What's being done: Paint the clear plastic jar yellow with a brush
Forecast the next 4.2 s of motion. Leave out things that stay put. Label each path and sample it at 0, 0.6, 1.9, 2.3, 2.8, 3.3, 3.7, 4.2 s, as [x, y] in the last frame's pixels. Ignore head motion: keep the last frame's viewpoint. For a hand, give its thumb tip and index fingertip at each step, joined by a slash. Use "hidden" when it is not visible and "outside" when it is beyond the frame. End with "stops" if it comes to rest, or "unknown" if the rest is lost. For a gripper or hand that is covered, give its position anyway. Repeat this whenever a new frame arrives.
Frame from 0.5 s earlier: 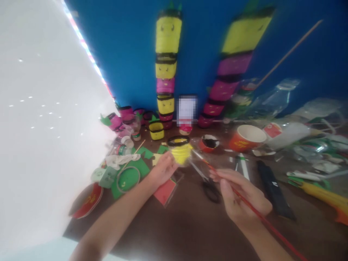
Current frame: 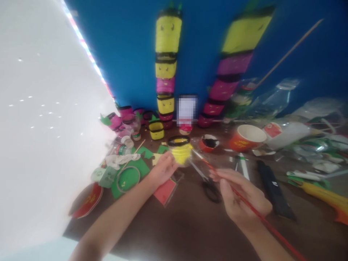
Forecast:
long red paintbrush: [238, 194] [240, 195] [240, 194] [239, 194] [246, 194] [246, 196] [246, 198] [240, 199]

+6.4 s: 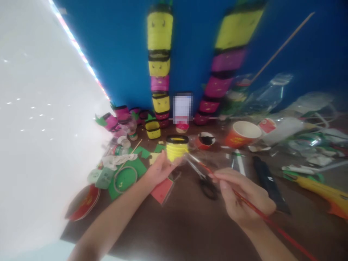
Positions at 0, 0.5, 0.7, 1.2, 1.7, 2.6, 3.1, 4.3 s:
yellow-painted plastic jar with black rim: [177, 149] [177, 149] [182, 158] [191, 160] [170, 146] [162, 143] [163, 143] [170, 145]
long red paintbrush: [237, 194] [250, 193] [221, 196] [223, 199] [213, 157] [214, 155] [228, 150] [210, 193]
left hand: [165, 149]/[176, 146] [163, 148]/[177, 147] [166, 150]/[184, 153] [164, 164]/[187, 157] [164, 156]/[174, 148] [155, 144]/[165, 141] [156, 145]/[165, 142] [170, 156]/[173, 143]
right hand: [224, 180]/[216, 178] [238, 173]/[220, 159] [191, 176]/[200, 157] [187, 176]/[199, 160] [209, 164]/[203, 156] [188, 147]/[183, 148] [193, 143]/[191, 144] [198, 177]/[190, 172]

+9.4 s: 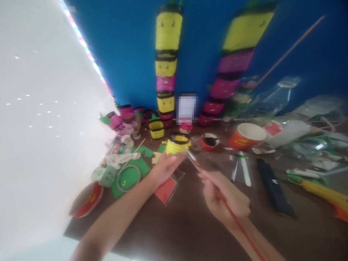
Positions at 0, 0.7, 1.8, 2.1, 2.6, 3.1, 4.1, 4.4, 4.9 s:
long red paintbrush: [221, 194] [218, 193] [237, 190] [232, 192] [228, 194] stops
right hand: [208, 180]/[202, 176] [206, 181]/[200, 178] [217, 172]/[211, 168] [214, 174]/[207, 170] [213, 177]/[206, 174] stops

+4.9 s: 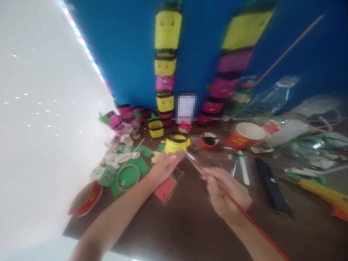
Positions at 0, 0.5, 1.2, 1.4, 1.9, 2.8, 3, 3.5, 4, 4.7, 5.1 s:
left hand: [176, 156]/[179, 143] [176, 156]/[178, 144] [173, 155]/[177, 149] stops

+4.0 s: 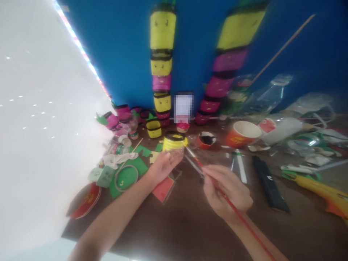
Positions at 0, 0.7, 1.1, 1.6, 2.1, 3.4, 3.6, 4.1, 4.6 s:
yellow-painted plastic jar with black rim: [174, 144] [174, 145] [173, 144] [174, 144] [175, 144] [174, 144] [173, 144] [173, 144] [166, 142]
long red paintbrush: [222, 192] [219, 192] [218, 192] [221, 193] [220, 192] [221, 194] [218, 193] [239, 183] [234, 163]
left hand: [170, 153]/[174, 149] [170, 154]/[173, 150] [169, 152]/[173, 149] [170, 154]/[174, 150] [170, 153]/[174, 150] [170, 153]/[174, 148] [169, 152]/[172, 148] [174, 154]/[165, 145] [162, 147]/[163, 144]
right hand: [207, 175]/[203, 172] [206, 176]/[201, 172] [205, 178]/[199, 175] [206, 177]/[202, 173] [207, 177]/[202, 174] [206, 178]/[200, 174] [207, 178]/[201, 176] [221, 163]/[214, 159] [198, 148]/[196, 147]

